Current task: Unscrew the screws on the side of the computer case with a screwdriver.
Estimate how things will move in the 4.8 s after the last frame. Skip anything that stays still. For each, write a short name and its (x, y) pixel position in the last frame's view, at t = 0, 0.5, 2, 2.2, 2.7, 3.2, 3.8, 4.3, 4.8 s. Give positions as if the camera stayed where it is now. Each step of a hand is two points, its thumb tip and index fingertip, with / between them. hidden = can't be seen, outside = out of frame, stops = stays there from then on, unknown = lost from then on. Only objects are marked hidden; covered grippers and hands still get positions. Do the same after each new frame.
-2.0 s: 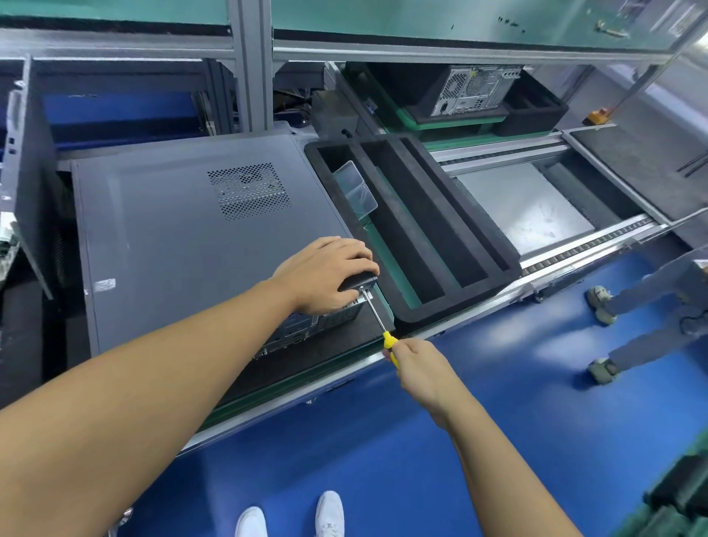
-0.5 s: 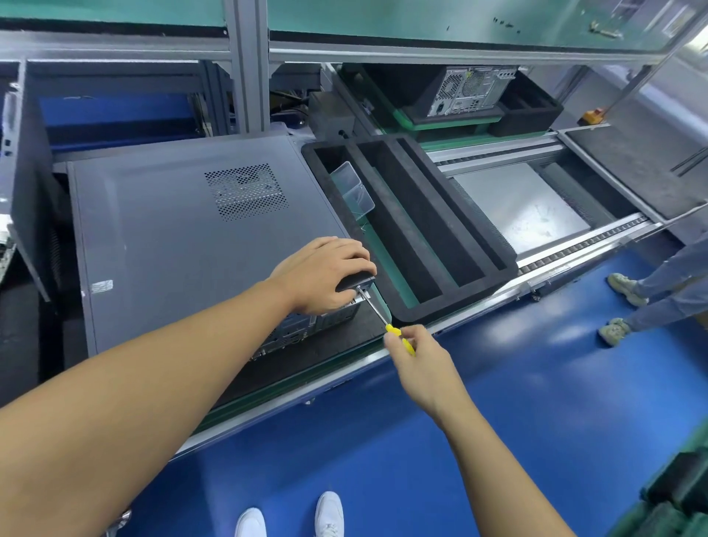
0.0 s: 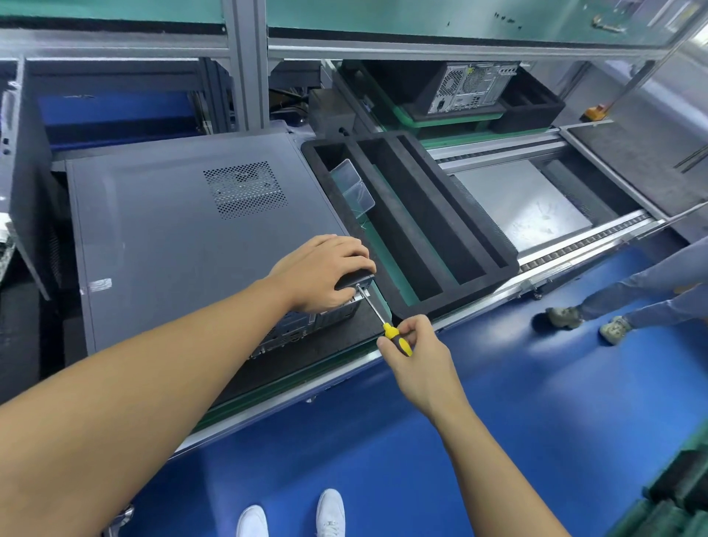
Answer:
yellow and black screwdriver: (391, 331) (392, 330) (390, 331) (388, 331) (389, 331) (388, 331) (408, 310) (387, 280) (386, 277)
left hand: (353, 288)/(372, 269) (354, 288)/(372, 269) (354, 287)/(373, 269) (355, 288)/(372, 269) (354, 287)/(371, 269) (355, 288)/(371, 268) (351, 288)/(370, 268) (345, 274)/(371, 266) (346, 273)/(370, 268)
right hand: (385, 333)/(396, 336) (391, 340)/(402, 336) (400, 336)/(399, 358) (397, 337)/(395, 348) (400, 337)/(396, 360) (398, 334)/(393, 358) (380, 325)/(390, 328) (354, 286)/(362, 290) (359, 287)/(366, 292)

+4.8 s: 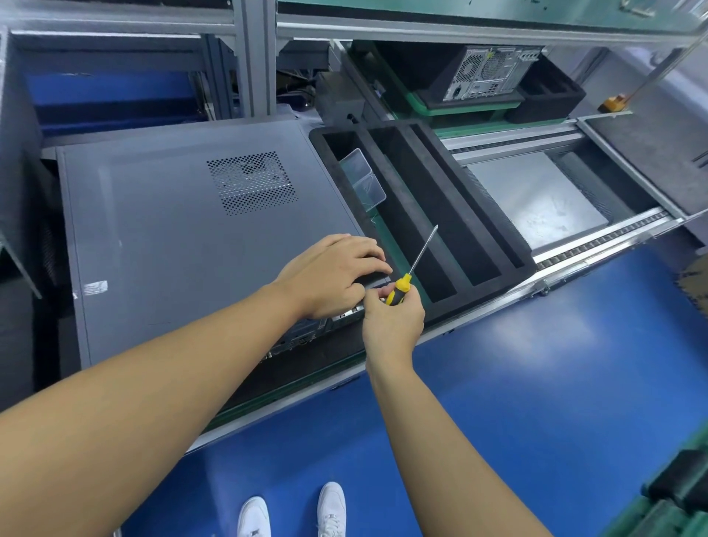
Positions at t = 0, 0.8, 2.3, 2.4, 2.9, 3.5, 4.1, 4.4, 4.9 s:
yellow and black screwdriver: (404, 282) (406, 283) (413, 294) (413, 296) (414, 330) (400, 354) (404, 350) (402, 348) (397, 346)
left hand: (362, 277)/(387, 271) (364, 273)/(387, 271) (363, 301)/(364, 301) (363, 304)/(371, 298) (364, 306)/(376, 289) (359, 299)/(377, 292) stops
right hand: (374, 292)/(382, 298) (368, 288)/(381, 292) (384, 309)/(381, 301) (393, 310)/(386, 306) (404, 340)/(391, 343) (397, 363)/(400, 383) (398, 355)/(405, 378) (395, 353)/(403, 376) (401, 351)/(382, 365)

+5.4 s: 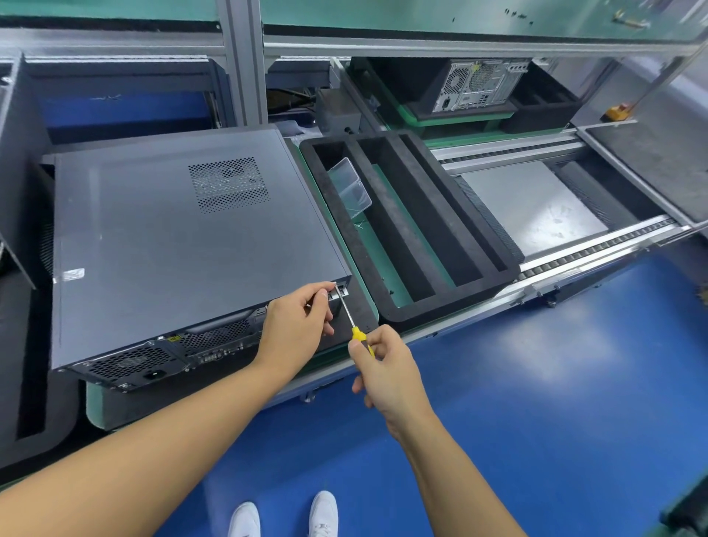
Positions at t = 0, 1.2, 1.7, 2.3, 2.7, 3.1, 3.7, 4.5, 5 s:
left hand: (318, 292)/(335, 286) (319, 291)/(336, 287) (319, 292)/(336, 286) (318, 291)/(336, 287) (319, 291)/(335, 289) (320, 291)/(337, 290) (322, 291)/(337, 290) (341, 284)/(344, 288) (344, 286)/(348, 293)
right hand: (354, 341)/(361, 355) (360, 333)/(364, 349) (352, 329)/(363, 338) (367, 328)/(355, 345) (358, 326)/(365, 338) (361, 332)/(371, 336) (364, 326)/(370, 333) (361, 331)/(372, 325) (362, 332)/(374, 331)

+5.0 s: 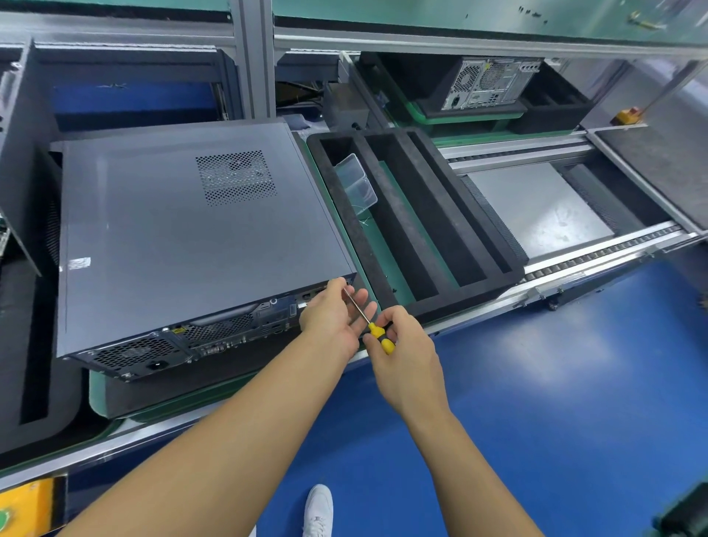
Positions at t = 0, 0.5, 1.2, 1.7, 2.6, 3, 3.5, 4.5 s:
yellow and black screwdriver: (375, 330) (373, 328) (383, 328) (461, 304) (412, 271) (270, 309) (179, 407) (171, 398)
left hand: (349, 284)/(352, 291) (338, 291)/(352, 282) (335, 247)/(331, 251) (415, 259)/(424, 261) (366, 227)/(381, 220) (161, 281)/(203, 260) (168, 335)/(173, 319) (166, 339)/(180, 289)
right hand: (366, 330)/(378, 330) (365, 332)/(375, 330) (376, 331)/(379, 334) (457, 304)/(452, 313) (409, 266)/(399, 275) (271, 313)/(252, 320) (183, 411)/(164, 378) (168, 395)/(148, 426)

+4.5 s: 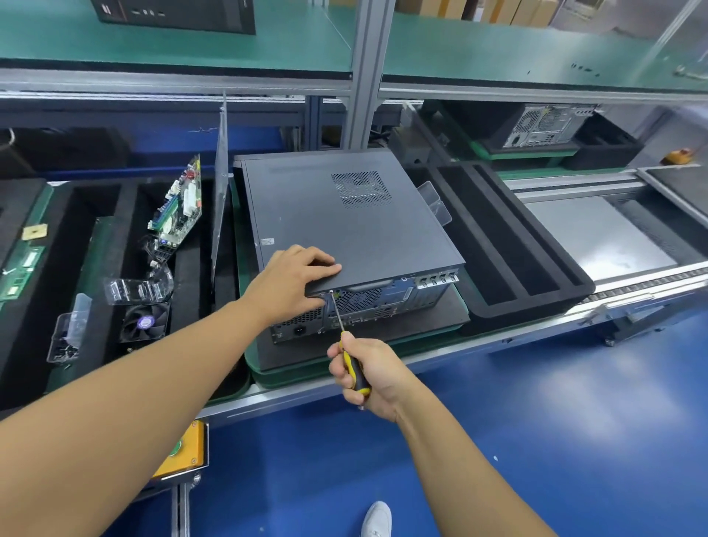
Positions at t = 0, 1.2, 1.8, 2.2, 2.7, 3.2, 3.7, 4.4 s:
left hand: (325, 302)/(337, 265) (327, 301)/(338, 266) (327, 300)/(338, 266) (326, 301)/(339, 267) (325, 299)/(339, 265) (344, 313)/(343, 327) (354, 333)/(356, 322) (344, 326)/(341, 316)
right hand: (342, 335)/(330, 356) (358, 334)/(342, 360) (359, 355)/(340, 366) (357, 341)/(352, 353) (349, 335)/(345, 357) (350, 354)/(361, 350) (370, 355)/(348, 380) (363, 354)/(347, 371)

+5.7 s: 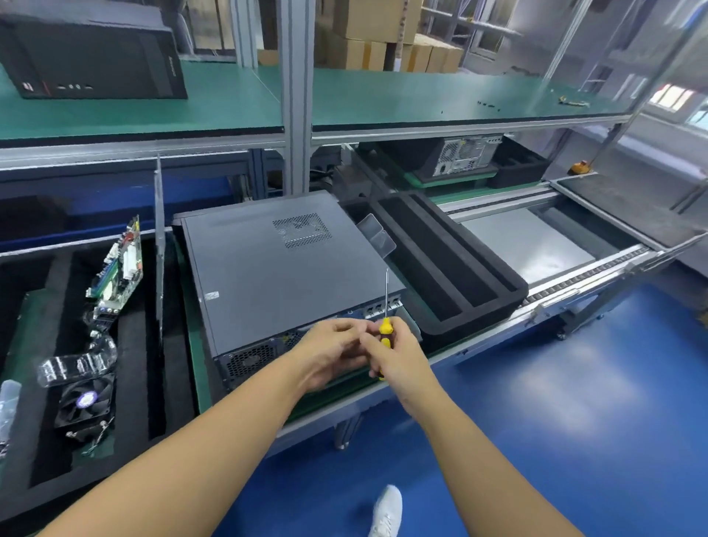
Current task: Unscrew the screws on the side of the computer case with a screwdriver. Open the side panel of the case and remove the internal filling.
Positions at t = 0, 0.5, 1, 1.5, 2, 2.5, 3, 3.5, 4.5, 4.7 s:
yellow and black screwdriver: (386, 326) (451, 251) (443, 263) (386, 220) (207, 319) outside outside outside hidden hidden
left hand: (367, 327)/(378, 334) (434, 262)/(439, 273) (424, 261)/(418, 266) (383, 218)/(391, 214) (207, 301)/(224, 295) outside outside outside (293, 308)/(291, 284) (308, 347)/(291, 279)
right hand: (363, 335)/(369, 336) (436, 264)/(438, 263) (448, 275)/(444, 276) (381, 221)/(371, 231) (193, 333)/(188, 335) outside outside outside (298, 303)/(291, 296) (341, 329)/(330, 282)

